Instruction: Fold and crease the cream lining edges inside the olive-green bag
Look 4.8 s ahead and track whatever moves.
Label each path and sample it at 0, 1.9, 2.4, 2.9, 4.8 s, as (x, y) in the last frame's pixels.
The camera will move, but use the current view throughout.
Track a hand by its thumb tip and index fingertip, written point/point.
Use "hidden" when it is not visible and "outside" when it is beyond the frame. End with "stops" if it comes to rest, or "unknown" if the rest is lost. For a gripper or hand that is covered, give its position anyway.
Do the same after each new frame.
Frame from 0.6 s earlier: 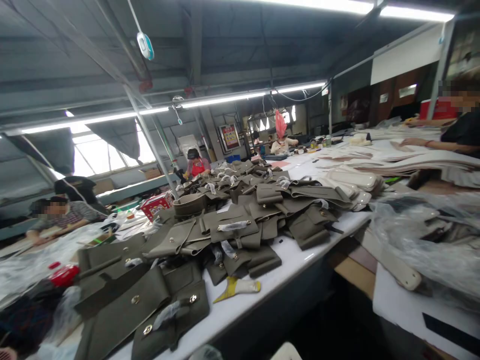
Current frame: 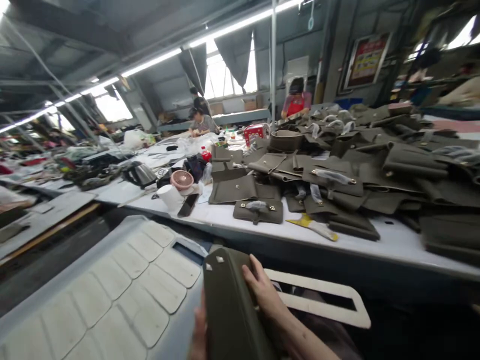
olive-green bag with closed base: (231, 305) (248, 283) (194, 335) (238, 311) hidden
cream slotted template: (315, 297) (315, 297) (313, 285) (316, 299) hidden
right hand: (243, 263)/(246, 253) (279, 245)/(272, 251) (255, 294)/(254, 298) (249, 307)/(245, 300) (315, 250)/(312, 256)

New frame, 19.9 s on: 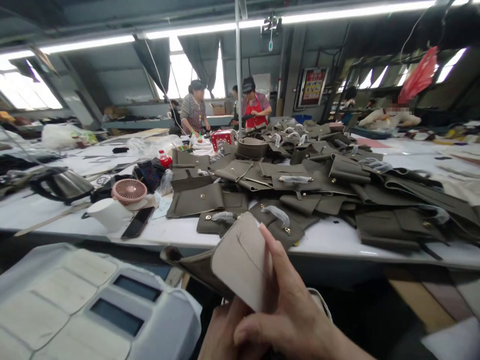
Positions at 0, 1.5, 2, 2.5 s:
olive-green bag shell with wrapped handle: (206, 272) (258, 319) (243, 338) (246, 340)
cream oblong base panel: (246, 262) (288, 282) (272, 305) (270, 303)
left hand: (277, 332)/(276, 301) (215, 297)/(232, 290) unknown
right hand: (241, 319)/(261, 230) (278, 286)/(268, 256) (278, 334)/(252, 282) (264, 321)/(248, 294)

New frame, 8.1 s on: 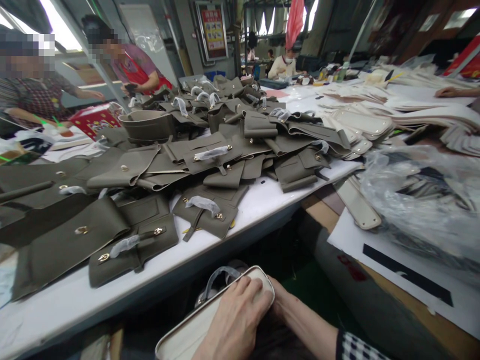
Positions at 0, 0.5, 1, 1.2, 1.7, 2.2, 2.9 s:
olive-green bag shell with wrapped handle: (217, 315) (215, 318) (225, 320) (231, 319) (230, 323) (229, 323) (237, 309)
cream oblong base panel: (214, 322) (215, 325) (230, 318) (231, 315) (227, 318) (227, 318) (237, 310)
left hand: (262, 310)/(273, 300) (251, 277)/(262, 270) (255, 273)/(261, 270) (257, 274)/(262, 272) (256, 273)/(261, 272) (251, 274)/(260, 272) (252, 278)/(260, 274)

